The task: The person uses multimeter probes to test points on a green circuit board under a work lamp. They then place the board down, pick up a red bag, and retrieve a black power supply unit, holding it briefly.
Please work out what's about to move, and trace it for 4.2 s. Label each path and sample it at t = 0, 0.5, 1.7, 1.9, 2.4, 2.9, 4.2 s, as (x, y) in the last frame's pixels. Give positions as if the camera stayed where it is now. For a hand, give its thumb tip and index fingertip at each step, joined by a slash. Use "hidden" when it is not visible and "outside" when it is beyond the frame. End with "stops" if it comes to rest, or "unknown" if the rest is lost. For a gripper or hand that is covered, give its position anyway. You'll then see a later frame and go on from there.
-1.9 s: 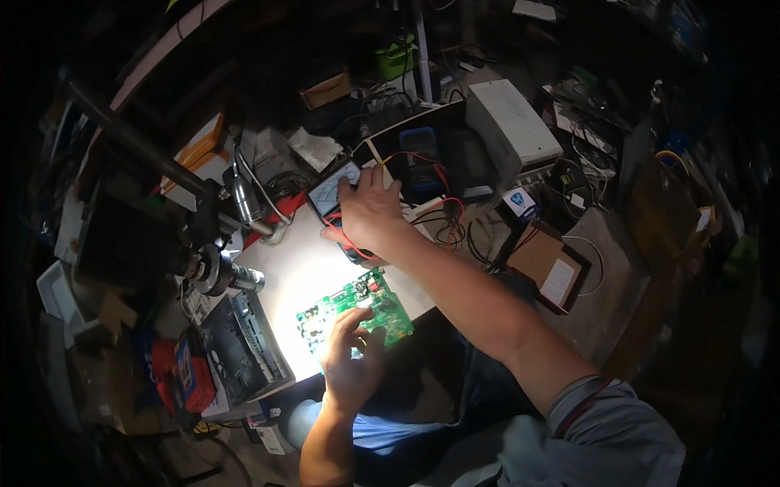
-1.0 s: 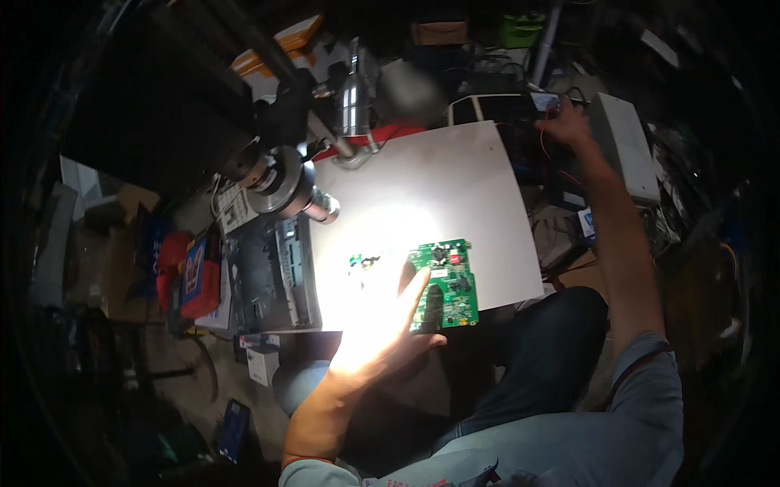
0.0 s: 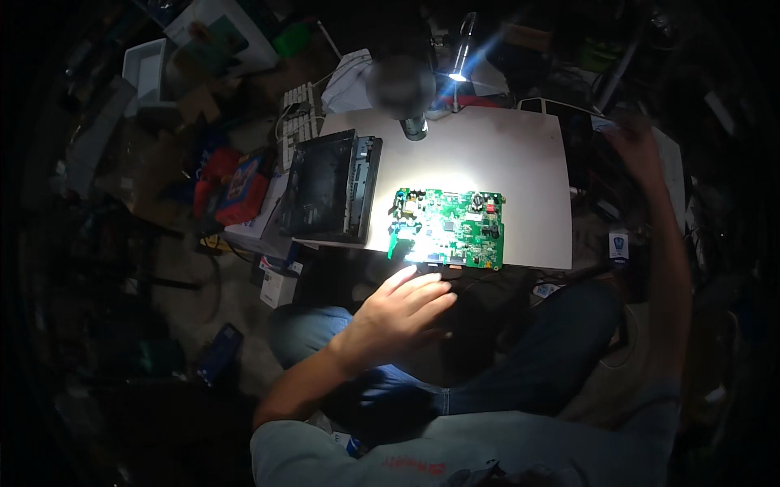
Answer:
open cardboard box with gold packets: hidden hidden (186, 161) (186, 161) (184, 162) (200, 160) (241, 116)
left hand: (439, 335)/(444, 296) (334, 367)/(323, 343) (306, 421)/(303, 406) (312, 435)/(309, 426) (170, 276)/(175, 282) (171, 184)/(173, 188) (215, 213)/(218, 222)
right hand: (603, 135)/(612, 123) (512, 325)/(510, 308) (356, 355)/(368, 352) (245, 287)/(256, 287) (197, 161)/(214, 165) (210, 172)/(215, 174) (207, 197)/(217, 196)

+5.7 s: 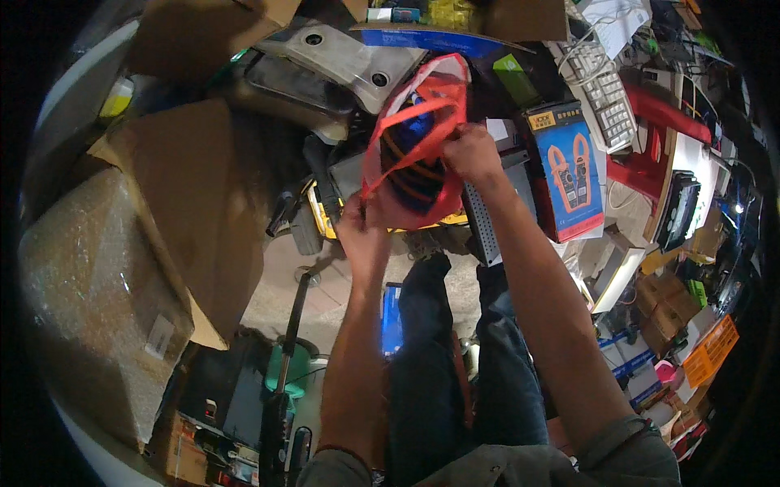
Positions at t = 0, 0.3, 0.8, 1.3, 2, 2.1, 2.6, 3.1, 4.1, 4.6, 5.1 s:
red fabric bag: (417, 144) (432, 160) (436, 201) outside (540, 41) stops
black power unit with handpiece and cables: (353, 178) (353, 178) (353, 178) (353, 178) (365, 189) (366, 192) (385, 251) (388, 375) (630, 479) (688, 413) (729, 352)
left hand: (370, 195)/(377, 195) (394, 228)/(399, 221) (356, 425)/(342, 321) unknown
right hand: (437, 139)/(451, 136) (451, 147)/(474, 126) (514, 199)/(516, 135) unknown

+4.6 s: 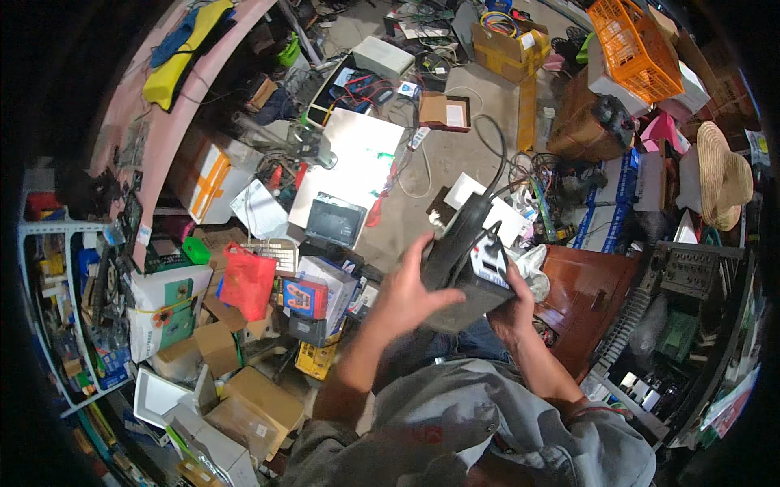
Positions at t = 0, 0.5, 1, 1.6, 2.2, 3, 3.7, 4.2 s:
black power unit with handpiece and cables: (469, 278) (504, 104) (509, 55) (512, 69) (477, 69) (463, 98) (471, 94) (474, 104)
left hand: (460, 297)/(425, 232) (517, 91)/(505, 55) (515, 46)/(511, 18) (536, 43)/(529, 26) (510, 25)/(496, 7) (397, 88)/(398, 88) (429, 88)/(434, 86) (458, 80)/(459, 78)
right hand: (511, 265)/(493, 250) (549, 106)/(532, 101) (541, 61)/(523, 58) (561, 59)/(541, 72) (531, 64)/(514, 74) (475, 62)/(469, 82) (489, 83)/(483, 96) (491, 97)/(489, 109)

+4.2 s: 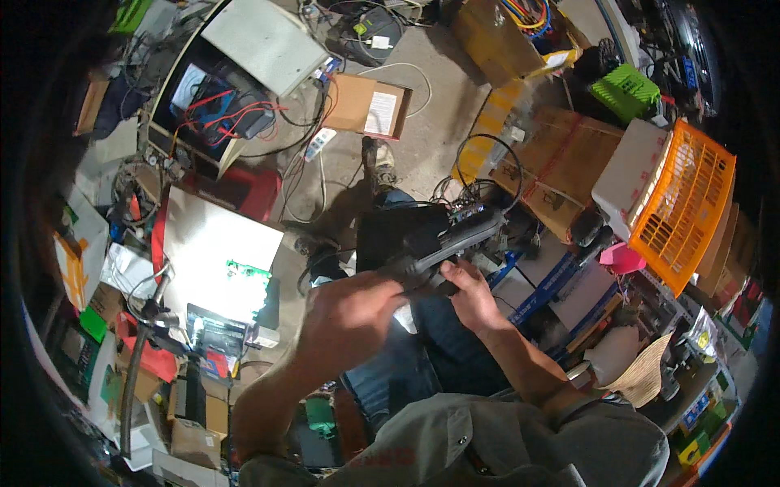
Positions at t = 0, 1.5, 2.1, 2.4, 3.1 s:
black power unit with handpiece and cables: (412, 243) (441, 243) (459, 281) (506, 243) (393, 199)
left hand: (395, 301)/(399, 290) (484, 244)/(479, 220) (330, 157)/(334, 151) (338, 227)/(340, 223) (348, 294)/(377, 288)
right hand: (444, 263)/(434, 250) (437, 281)/(436, 245) (493, 304)/(488, 272) (560, 273)/(538, 252) (433, 196)/(416, 197)

